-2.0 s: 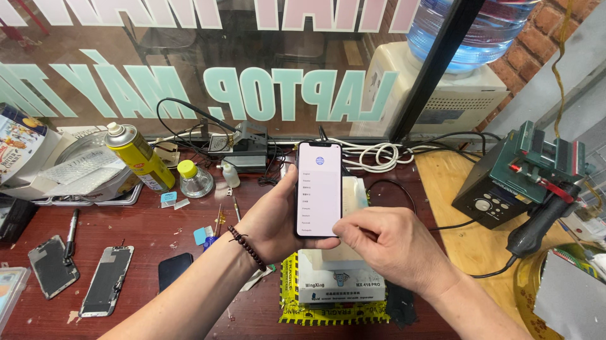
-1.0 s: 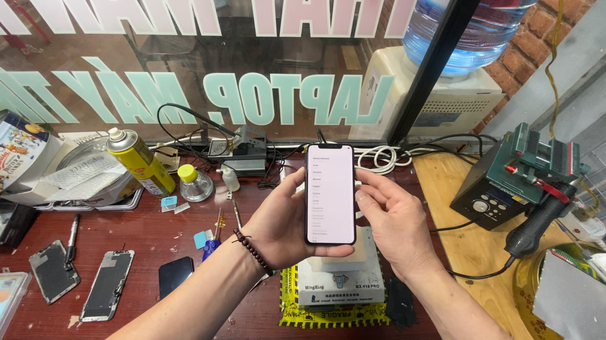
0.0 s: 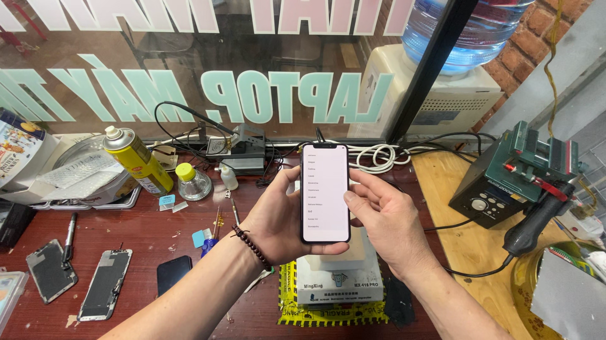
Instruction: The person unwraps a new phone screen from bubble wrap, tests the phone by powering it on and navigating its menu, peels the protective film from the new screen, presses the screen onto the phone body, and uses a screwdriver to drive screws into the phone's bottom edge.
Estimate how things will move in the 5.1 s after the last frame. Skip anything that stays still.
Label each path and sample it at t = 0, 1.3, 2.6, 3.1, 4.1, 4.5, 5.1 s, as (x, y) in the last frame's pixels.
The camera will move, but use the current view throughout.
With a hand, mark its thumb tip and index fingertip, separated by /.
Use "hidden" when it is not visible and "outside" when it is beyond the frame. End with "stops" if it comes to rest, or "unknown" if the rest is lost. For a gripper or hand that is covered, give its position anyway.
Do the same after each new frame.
black smartphone with notched display: (325, 194) (327, 192) (344, 205) (296, 214) (149, 214) (153, 218) (133, 222)
dark blue smartphone with black screen: (173, 273) (173, 273) (173, 273) (173, 273) (173, 273) (173, 273) (168, 286)
left hand: (302, 164)/(343, 182) (301, 162)/(340, 184) (329, 175)/(360, 199) (317, 247)/(286, 200) (136, 234)/(144, 200) (138, 241)/(150, 204) (199, 270)/(158, 248)
right hand: (347, 196)/(345, 172) (338, 190)/(352, 156) (362, 207)/(355, 209) (301, 230)/(303, 233) (208, 232)/(224, 213) (213, 231)/(228, 215) (227, 239)/(230, 228)

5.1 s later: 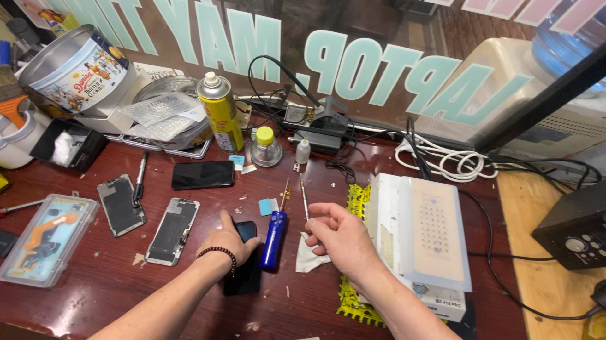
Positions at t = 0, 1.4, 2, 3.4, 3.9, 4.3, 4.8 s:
dark blue smartphone with black screen: (242, 258) (521, 232) (492, 232) (446, 238) (424, 235) stops
left hand: (257, 241)/(219, 209) (414, 178)/(409, 185) (404, 197)/(412, 195) (397, 224)/(394, 217) (379, 223)/(373, 216) (376, 222)/(369, 213) (378, 221)/(368, 212)
right hand: (308, 224)/(307, 211) (475, 224)/(467, 198) (510, 229)/(486, 217) (465, 222)/(462, 218) (445, 224)/(443, 221) (455, 217)/(462, 210) (457, 198)/(457, 189)

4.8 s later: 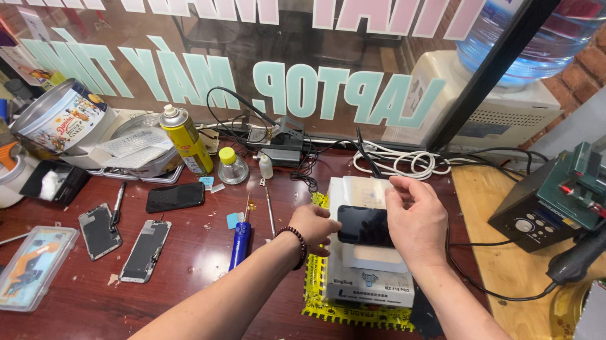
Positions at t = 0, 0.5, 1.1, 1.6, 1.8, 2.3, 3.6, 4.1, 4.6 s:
left hand: (338, 223)/(330, 217) (260, 181)/(261, 191) (130, 198)/(136, 204) (5, 179)/(9, 187) outside outside outside outside outside
right hand: (390, 189)/(392, 182) (270, 167)/(249, 172) (121, 187)/(109, 193) outside outside outside outside outside outside

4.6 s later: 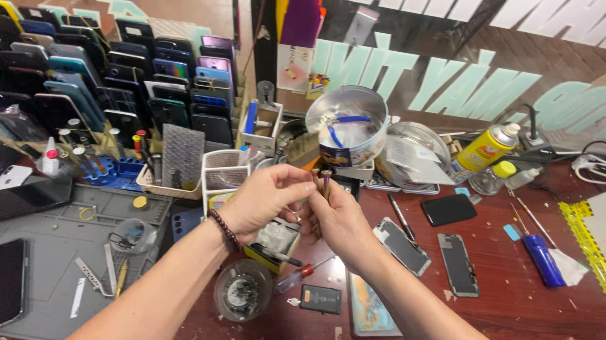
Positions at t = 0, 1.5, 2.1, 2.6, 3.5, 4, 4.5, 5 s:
gold precision screwdriver with red band: (326, 189) outside outside outside outside outside outside outside
bronze precision screwdriver: (314, 187) (518, 269) (524, 234) (505, 220) outside stops
left hand: (308, 186)/(311, 183) (495, 261)/(492, 253) (506, 231)/(497, 224) (491, 222)/(477, 211) outside outside outside outside
right hand: (311, 189)/(306, 201) outside outside outside outside outside outside outside

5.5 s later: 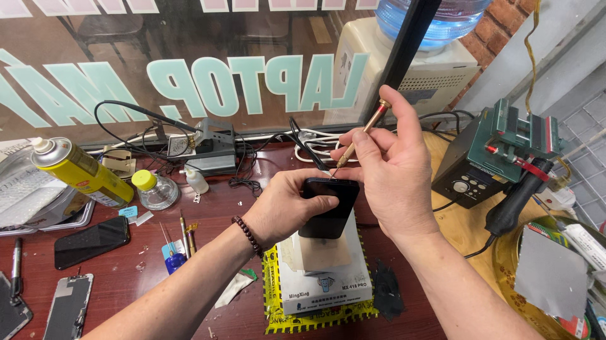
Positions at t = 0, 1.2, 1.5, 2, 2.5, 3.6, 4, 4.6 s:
gold precision screwdriver with red band: (359, 139) (352, 136) (338, 128) (336, 126) (331, 127) (337, 129) (339, 131) (377, 126)
left hand: (335, 203)/(339, 187) (335, 201)/(337, 192) (333, 194)/(336, 183) (331, 181)/(338, 175) (331, 180)/(337, 176) (333, 184)/(339, 181) (334, 188)/(337, 183) (339, 191)/(337, 187)
right hand: (355, 133)/(379, 89) (348, 133)/(366, 86) (329, 130)/(339, 78) (321, 136)/(337, 77) (328, 132)/(331, 74) (324, 138)/(341, 78) (333, 136)/(348, 77) (366, 137)/(375, 99)

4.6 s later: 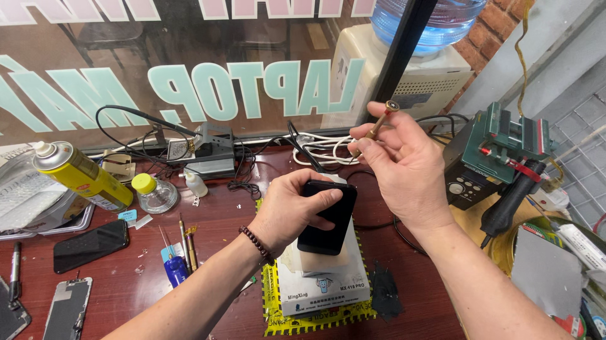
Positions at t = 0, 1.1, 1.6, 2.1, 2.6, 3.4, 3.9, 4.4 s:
gold precision screwdriver with red band: (374, 130) (360, 143) (346, 131) (361, 142) (355, 146) (337, 141) stops
left hand: (338, 194)/(336, 190) (339, 192)/(335, 190) (340, 181)/(335, 181) (348, 195)/(343, 191) (340, 202)/(338, 194) (341, 199)/(338, 193) stops
right hand: (363, 141)/(371, 105) (352, 143)/(380, 95) (334, 141)/(349, 85) (355, 152)/(373, 91) (348, 151)/(373, 97) (327, 157)/(340, 94) (338, 152)/(346, 91) (326, 156)/(346, 91)

